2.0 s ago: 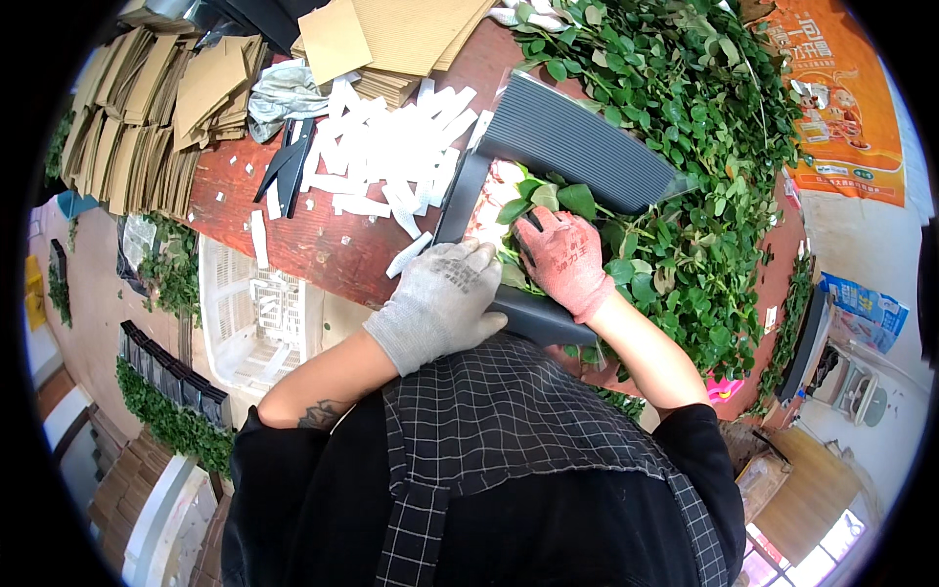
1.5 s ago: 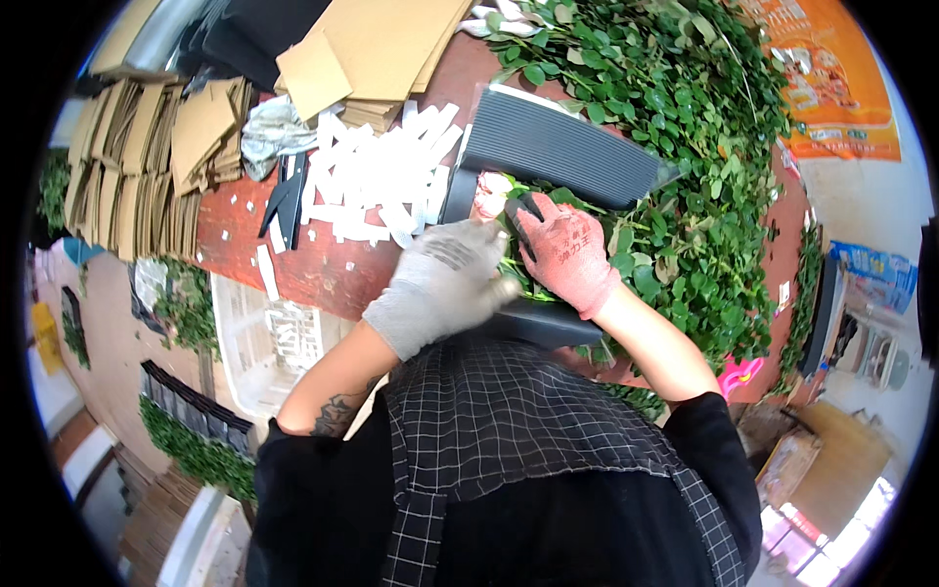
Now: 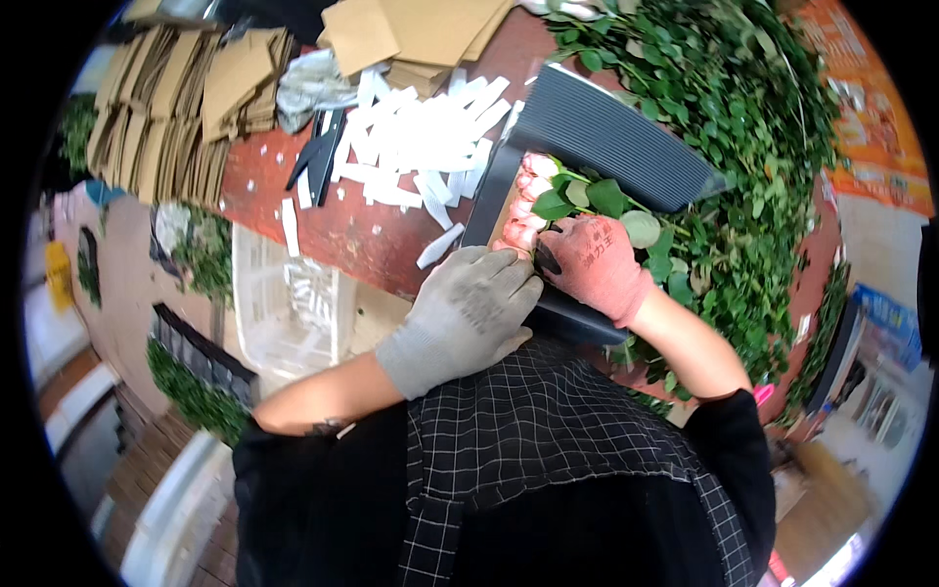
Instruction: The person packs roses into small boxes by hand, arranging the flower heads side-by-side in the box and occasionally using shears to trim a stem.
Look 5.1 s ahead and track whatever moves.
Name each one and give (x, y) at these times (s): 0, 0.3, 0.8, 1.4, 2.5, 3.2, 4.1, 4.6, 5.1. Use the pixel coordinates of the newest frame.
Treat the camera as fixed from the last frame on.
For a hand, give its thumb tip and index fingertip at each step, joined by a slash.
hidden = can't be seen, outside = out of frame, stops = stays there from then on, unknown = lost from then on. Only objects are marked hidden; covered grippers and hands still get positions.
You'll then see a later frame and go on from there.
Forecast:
small brown cardboard piece: (359, 34) (359, 34) (359, 34) (359, 34) (359, 34) (359, 34) (359, 34) (317, 45) (535, 223)
black corrugated wrapping sheet: (580, 205) (580, 205) (580, 205) (580, 205) (542, 293) (579, 239) (550, 218) (566, 224) (566, 224)
pink rose with leafy stem: (565, 271) (565, 269) (567, 260) (576, 244) (577, 273) hidden hidden hidden hidden
left hand: (518, 323)/(530, 286) (525, 317)/(512, 286) (536, 309)/(522, 275) (551, 307)/(536, 244) (416, 293)/(424, 273) (484, 189)/(459, 107) (325, 48)/(300, 41) (323, 50)/(287, 21) (513, 238)/(522, 233)
right hand: (547, 270)/(552, 251) (552, 269)/(552, 245) (548, 264)/(543, 246) (550, 238)/(559, 218) (579, 356)/(595, 311) (646, 216)/(663, 173) (558, 272)/(555, 208) (543, 257)/(539, 192) (542, 217)/(524, 177)

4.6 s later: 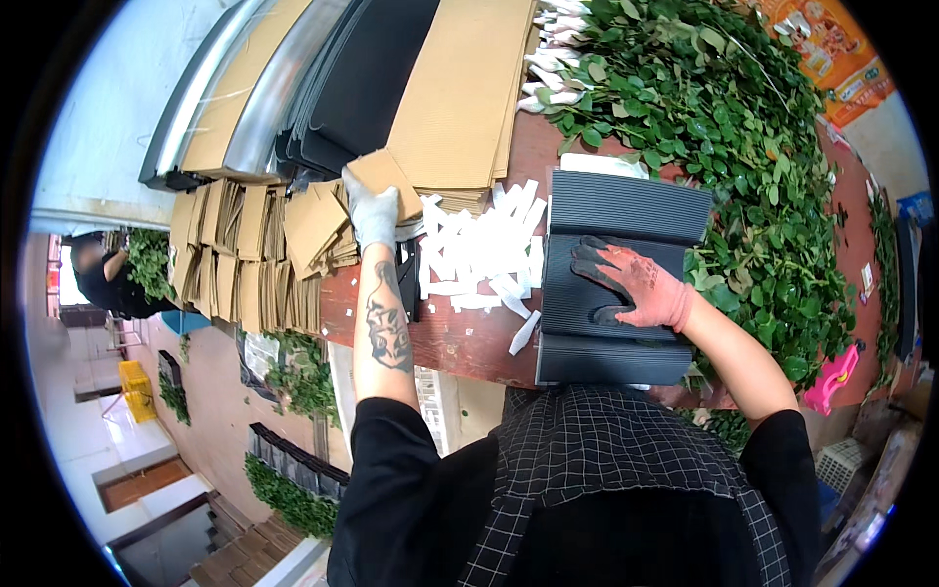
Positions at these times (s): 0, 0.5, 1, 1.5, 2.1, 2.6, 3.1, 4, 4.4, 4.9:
small brown cardboard piece: (386, 183) (593, 290) (638, 272) (595, 284) (589, 283) (590, 280) (597, 283) (594, 282) (590, 281) (579, 281)
black plier stapler: (409, 279) (409, 279) (409, 279) (409, 279) (409, 279) (409, 279) (409, 279) (390, 249) (505, 210) (510, 204)
left hand: (390, 186)/(352, 164) (582, 307)/(587, 301) (562, 260)/(544, 284) (559, 257)/(542, 281) (555, 245)/(538, 258) (544, 243)/(534, 250) (466, 277)/(442, 251) (409, 263)/(384, 217) (507, 230)/(470, 178) (512, 205)/(485, 172)
right hand: (614, 317)/(596, 265) (598, 284)/(578, 257) (665, 257)/(639, 255) (608, 273)/(612, 272) (610, 268)/(622, 268) (612, 266)/(629, 266) (611, 280)/(613, 265) (594, 304)/(605, 263) (591, 307)/(602, 262) (582, 303)/(594, 263)

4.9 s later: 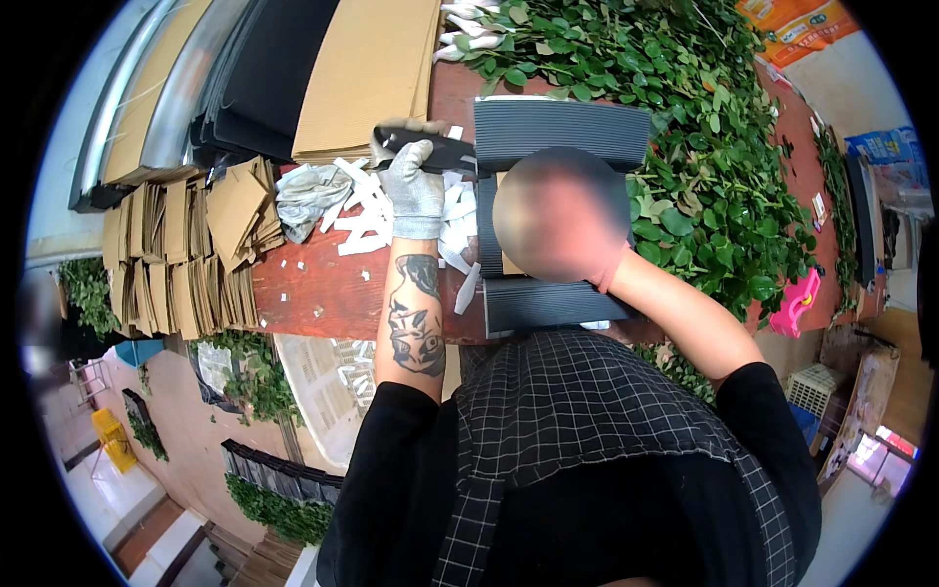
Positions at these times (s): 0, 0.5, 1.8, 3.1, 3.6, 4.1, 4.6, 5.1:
small brown cardboard piece: (514, 223) (526, 232) (534, 223) stops
black plier stapler: (427, 148) (344, 274) (359, 251) hidden (355, 266) stops
bunch of roses with white net sleeves: hidden hidden hidden hidden hidden outside outside (588, 11)
bunch of leafy roses with white net sleeves: hidden hidden outside (585, 43) (573, 68) stops
left hand: (431, 151)/(398, 121) (364, 279)/(357, 237) (369, 260)/(347, 224) (522, 22)/(526, 23) (390, 56)/(381, 47) (391, 80)/(379, 61) stops
right hand: (520, 245)/(527, 202) (530, 247)/(526, 199) (602, 0)/outside outside outside outside outside (592, 7)/outside

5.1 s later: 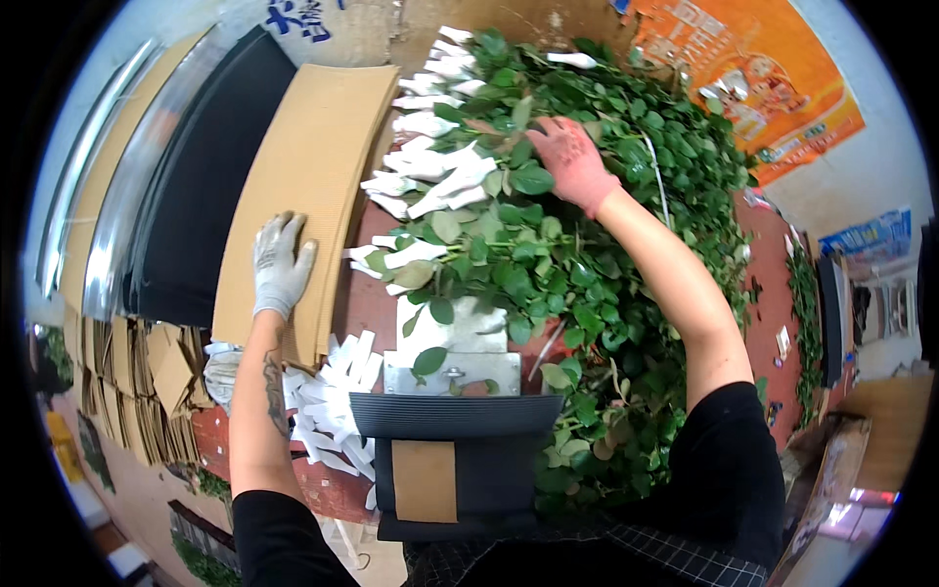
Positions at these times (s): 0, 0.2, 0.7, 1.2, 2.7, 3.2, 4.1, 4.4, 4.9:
bunch of roses with white net sleeves: (536, 169) (524, 139) (577, 119) (756, 112) hidden (557, 492) (518, 487) (513, 487) (504, 489)
left hand: (308, 247)/(297, 219) (307, 250)/(295, 223) (315, 243)/(303, 217) (603, 187)/(562, 85) (321, 329)/(344, 302) (319, 450)/(326, 418) (414, 488)/(424, 470) (413, 471)/(427, 449) (415, 457)/(419, 431)
right hand: (541, 163)/(532, 126) (527, 161)/(517, 97) (556, 125)/(543, 95) (730, 92)/(744, 73) unknown

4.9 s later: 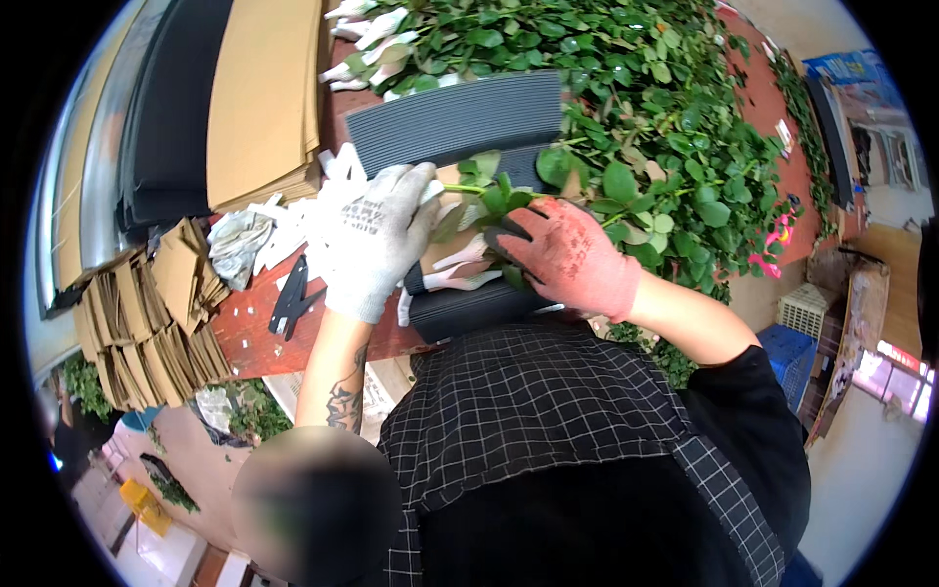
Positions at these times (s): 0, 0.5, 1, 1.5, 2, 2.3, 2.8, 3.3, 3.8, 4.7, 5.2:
bunch of roses with white net sleeves: (536, 223) (541, 226) (551, 201) (530, 211) (534, 209) (532, 208) (525, 212) (527, 208) (516, 212) (508, 218) (522, 209)
left hand: (430, 206)/(427, 173) (460, 247)/(469, 216) (466, 241)/(464, 197) (448, 252)/(444, 209) (452, 252)/(454, 214) (469, 273)/(476, 233) (427, 267)/(422, 230) (409, 240)/(416, 229) (415, 238)/(408, 226) (424, 277)/(423, 243) (438, 268)/(436, 238)
right hand: (530, 268)/(500, 238) (563, 270)/(546, 238) (595, 164)/(572, 120) (541, 242)/(517, 219) (563, 237)/(542, 209) (551, 207)/(531, 172) (519, 204)/(508, 185) (521, 235)/(511, 206) (500, 259)/(489, 224) (503, 275)/(489, 250) (508, 278)/(492, 258)

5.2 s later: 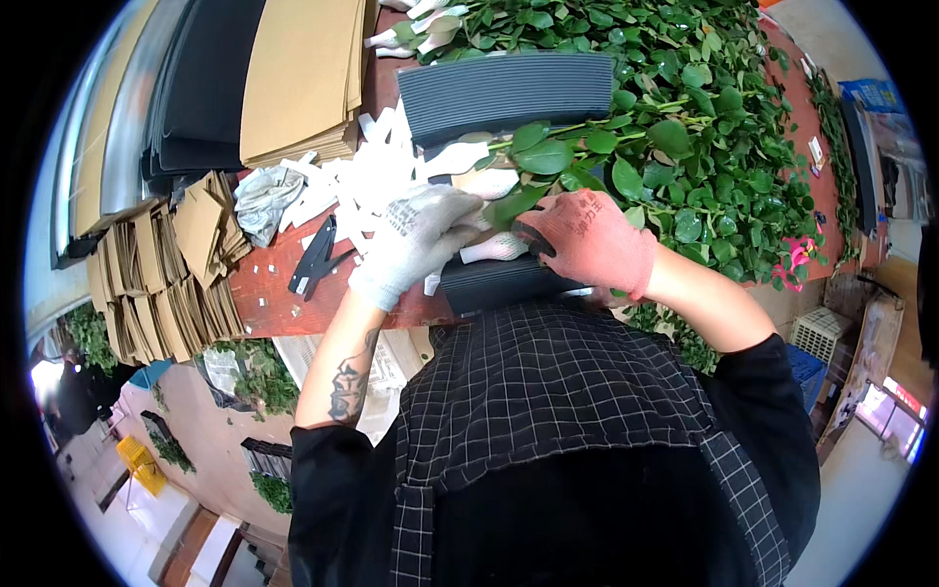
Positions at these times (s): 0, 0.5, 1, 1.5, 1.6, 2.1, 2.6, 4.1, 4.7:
left hand: (475, 234)/(476, 203) (466, 240)/(458, 210) (470, 261)/(450, 260) (401, 247)/(395, 249) (436, 254)/(432, 242) (498, 294)/(503, 258) (455, 240)/(460, 213) (453, 212)/(459, 190) (502, 253)/(492, 201)
right hand: (544, 251)/(530, 230) (524, 256)/(519, 235) (536, 259)/(516, 237) (531, 255)/(515, 238) (532, 258)/(516, 240) (536, 252)/(520, 227) (543, 231)/(522, 208) (523, 207)/(507, 183) (523, 204)/(508, 182)

